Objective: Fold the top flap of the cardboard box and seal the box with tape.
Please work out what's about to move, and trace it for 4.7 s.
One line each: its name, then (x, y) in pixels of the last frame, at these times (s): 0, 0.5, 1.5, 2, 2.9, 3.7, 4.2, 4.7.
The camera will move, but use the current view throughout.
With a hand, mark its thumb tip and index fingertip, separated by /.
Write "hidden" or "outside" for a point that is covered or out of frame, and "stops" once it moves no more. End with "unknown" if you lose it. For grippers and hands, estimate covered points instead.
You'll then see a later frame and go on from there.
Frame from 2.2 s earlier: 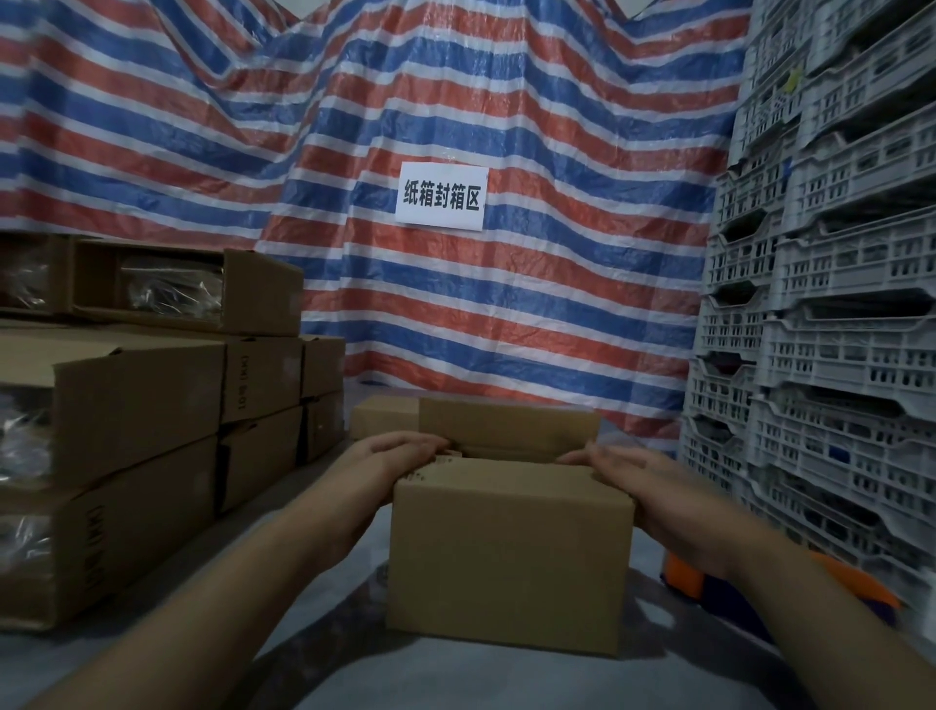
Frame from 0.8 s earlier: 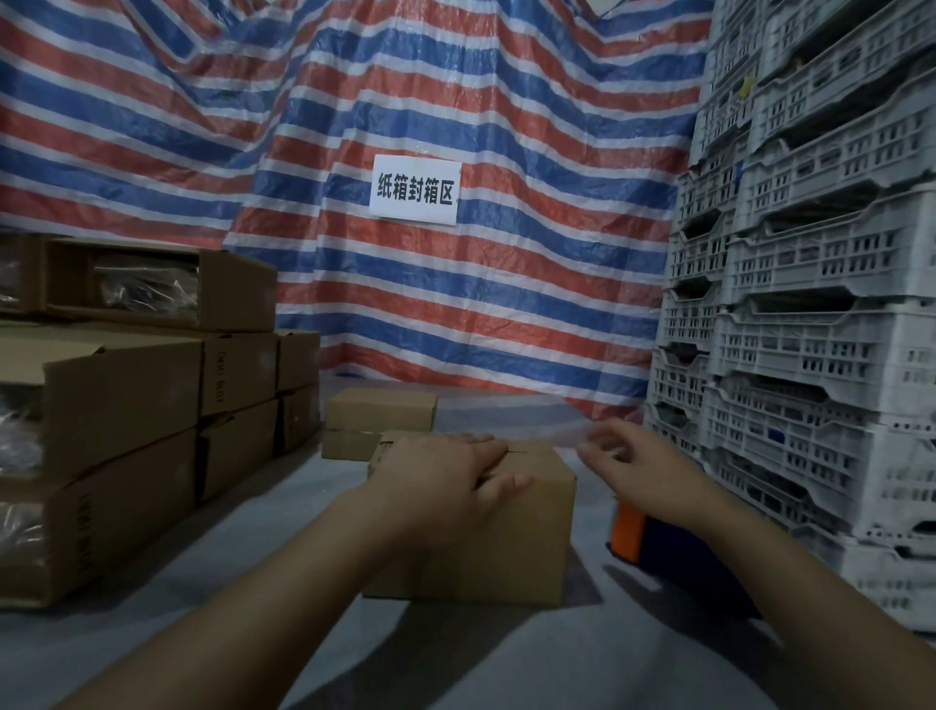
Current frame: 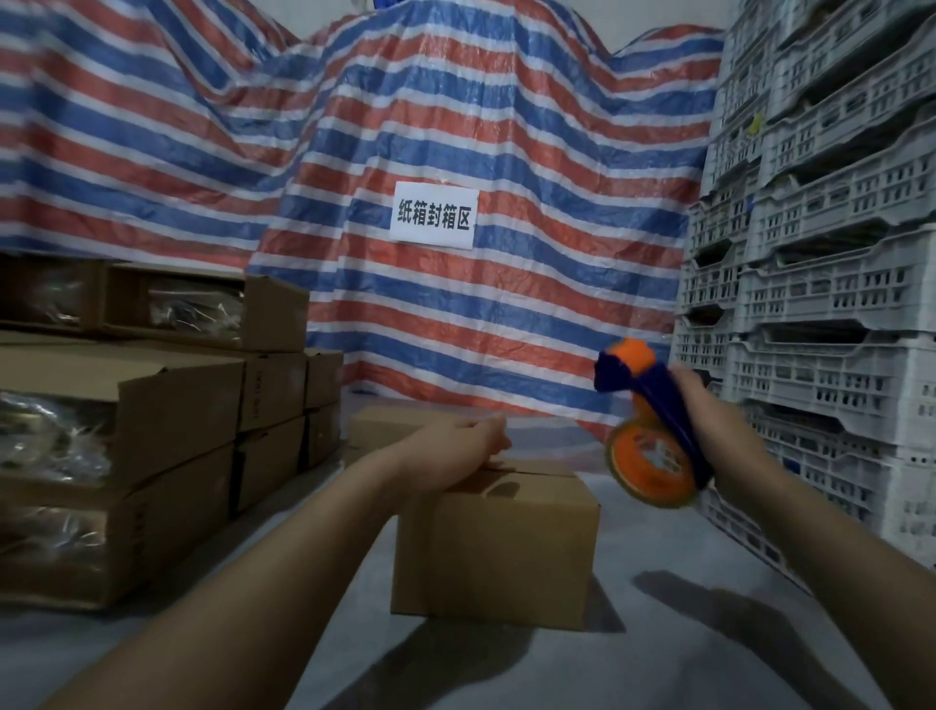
orange and blue tape dispenser: (652, 425) (531, 414) (535, 414) (563, 425) (552, 438) (551, 442) (557, 437) (666, 493)
left hand: (507, 413)/(520, 442) (454, 378)/(471, 397) (452, 411)/(471, 414) (422, 432)/(430, 418) (386, 441)/(383, 466) (381, 472)/(389, 486) (434, 458)/(427, 475) (436, 458)/(428, 489)
right hand: (663, 361)/(647, 420) (494, 347)/(508, 392) (507, 344)/(520, 395) (518, 358)/(538, 402) (489, 387)/(521, 414) (485, 393)/(510, 418) (497, 390)/(531, 419) (602, 440)/(605, 453)

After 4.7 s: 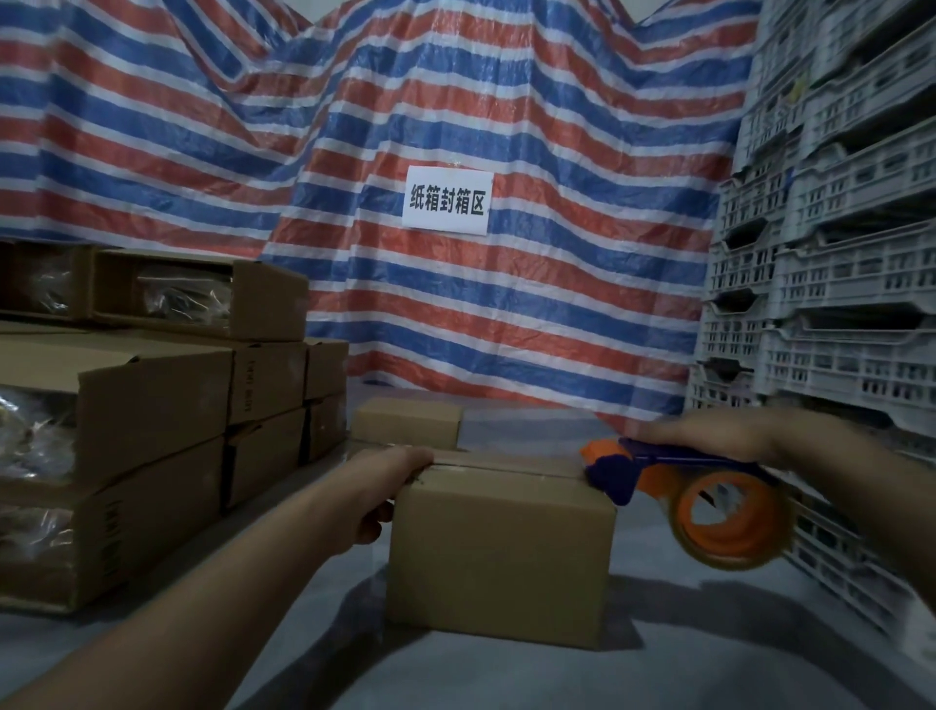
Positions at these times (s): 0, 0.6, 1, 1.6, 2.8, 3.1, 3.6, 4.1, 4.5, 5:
small brown cardboard box: (502, 549) (499, 549) (502, 549) (503, 551) (502, 555) (499, 548) (516, 488) (526, 455) (516, 447) (494, 451)
orange and blue tape dispenser: (690, 498) (674, 518) (729, 529) (702, 552) (684, 571) stops
left hand: (433, 455)/(424, 489) (620, 521)/(596, 458) (617, 518)/(604, 464) (616, 522)/(611, 467) (569, 447)/(560, 391) (448, 501)/(437, 458) (505, 455)/(481, 421) (512, 450)/(490, 416) (501, 442)/(474, 413) (450, 401)/(446, 395)
right hand: (617, 438)/(621, 451) (641, 443)/(635, 489) (660, 455)/(662, 469) (661, 504)/(730, 521) (611, 487)/(574, 518) (559, 554)/(568, 487) (546, 448)/(564, 463) (547, 458)/(551, 436) (535, 448)/(538, 430) (472, 405)/(476, 414)

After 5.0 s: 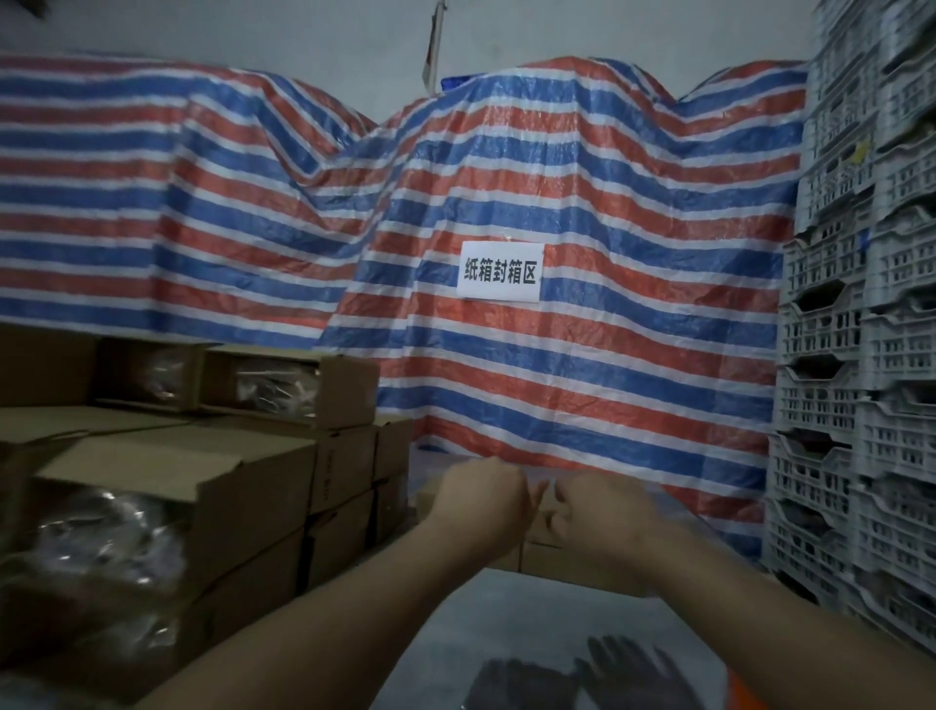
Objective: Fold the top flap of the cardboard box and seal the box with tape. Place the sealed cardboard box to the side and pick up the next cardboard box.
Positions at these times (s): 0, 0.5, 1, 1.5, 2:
small brown cardboard box: (41, 366) (41, 366) (41, 366) (20, 364) (27, 346)
left hand: (522, 496)/(516, 488) (333, 428)/(277, 481) outside outside outside
right hand: (547, 504)/(551, 513) (360, 524)/(392, 569) (18, 364)/(77, 355) outside outside

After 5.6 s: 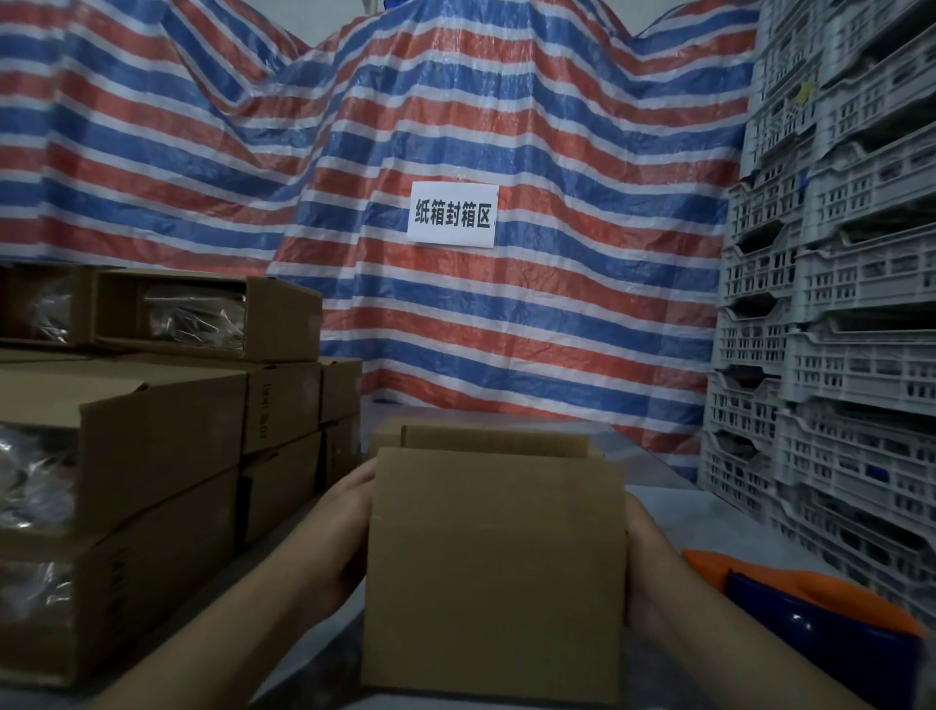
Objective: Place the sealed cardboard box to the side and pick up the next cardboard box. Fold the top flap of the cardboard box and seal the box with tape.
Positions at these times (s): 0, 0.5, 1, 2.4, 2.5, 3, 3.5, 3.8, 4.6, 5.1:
small brown cardboard box: (494, 571) (509, 561) (506, 568) (506, 583) (505, 584) (510, 588) (507, 596) stops
orange and blue tape dispenser: (812, 622) (812, 622) (812, 622) (812, 622) (812, 622) (812, 622) (812, 622) (797, 634) (566, 423) (551, 427)
left hand: (414, 486)/(432, 477) (383, 410)/(461, 459) (426, 459)/(455, 464) (418, 474)/(442, 484) (416, 477)/(441, 487) (520, 443)/(524, 443) (546, 499)/(538, 477) (547, 500)/(540, 484) (428, 372)/(488, 438) (461, 394)/(477, 417)

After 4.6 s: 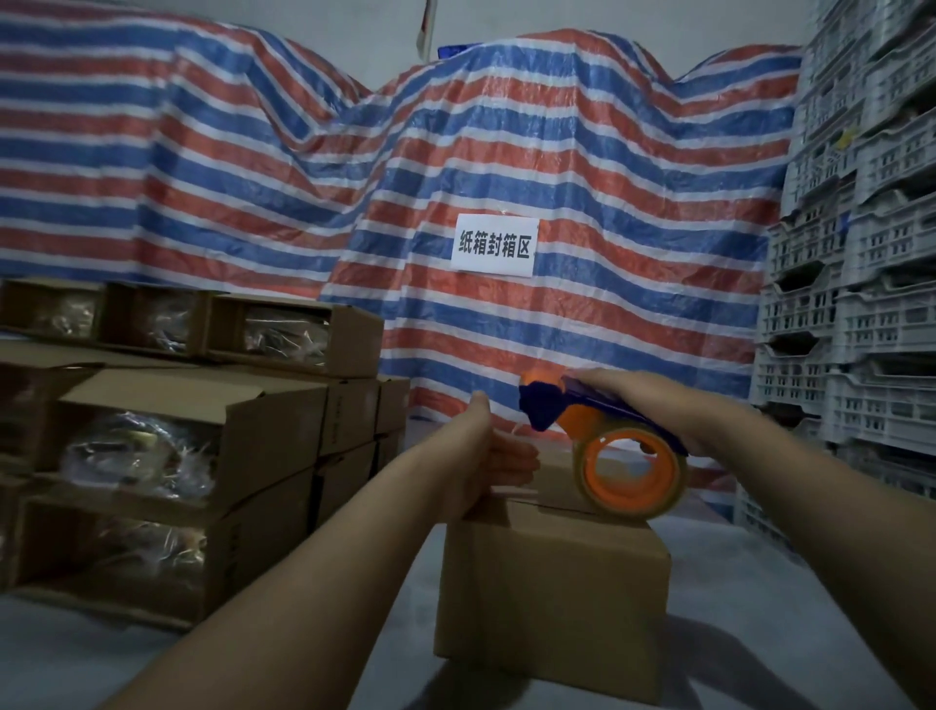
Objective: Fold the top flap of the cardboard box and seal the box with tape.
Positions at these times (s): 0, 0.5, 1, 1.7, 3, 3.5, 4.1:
orange and blue tape dispenser: (607, 444) (589, 446) (591, 448) (596, 475) (586, 478) (602, 475) (692, 502)
left hand: (486, 394)/(534, 454) (513, 414)/(525, 435) (481, 443)/(487, 448) (425, 478)/(424, 490) (486, 477)/(475, 509) (482, 489)/(475, 513) (492, 469)/(470, 477)
right hand: (573, 367)/(576, 412) (562, 374)/(567, 418) (555, 376)/(568, 423) (535, 410)/(562, 441) (533, 420)/(548, 440) (541, 412)/(574, 443) (604, 442)/(648, 466)

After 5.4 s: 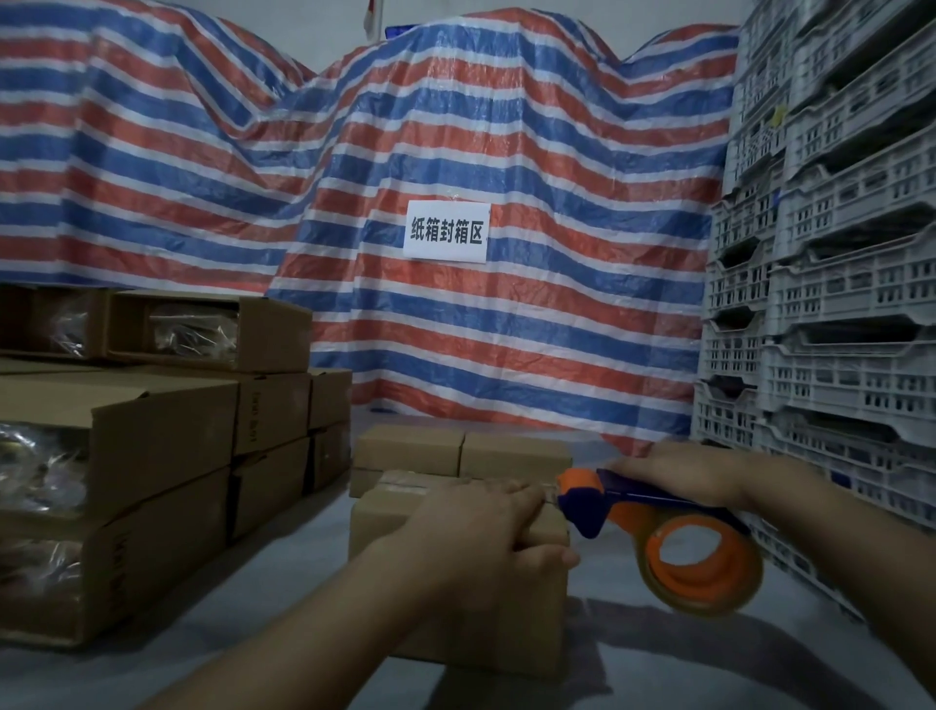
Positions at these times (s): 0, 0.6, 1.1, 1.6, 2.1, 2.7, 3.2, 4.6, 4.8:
small brown cardboard box: (461, 574) (459, 575) (460, 577) (458, 577) (463, 574) (462, 574) (458, 532) (585, 432) (641, 408)
orange and blue tape dispenser: (665, 530) (718, 572) (722, 618) (747, 626) stops
left hand: (577, 546)/(550, 491) (575, 543)/(568, 487) (577, 542)/(567, 496) (577, 541)/(566, 491) (573, 558)/(557, 500) (367, 467)/(371, 493) (359, 484)/(381, 480) (534, 390)/(500, 401) (599, 372)/(566, 387)
right hand: (597, 455)/(623, 492) (632, 521)/(675, 504) (683, 580)/(760, 616) (562, 378)/(540, 388) (560, 461)/(521, 473) (550, 473)/(538, 513) (534, 490)/(521, 491) (658, 374)/(627, 403) (693, 380)/(680, 393)

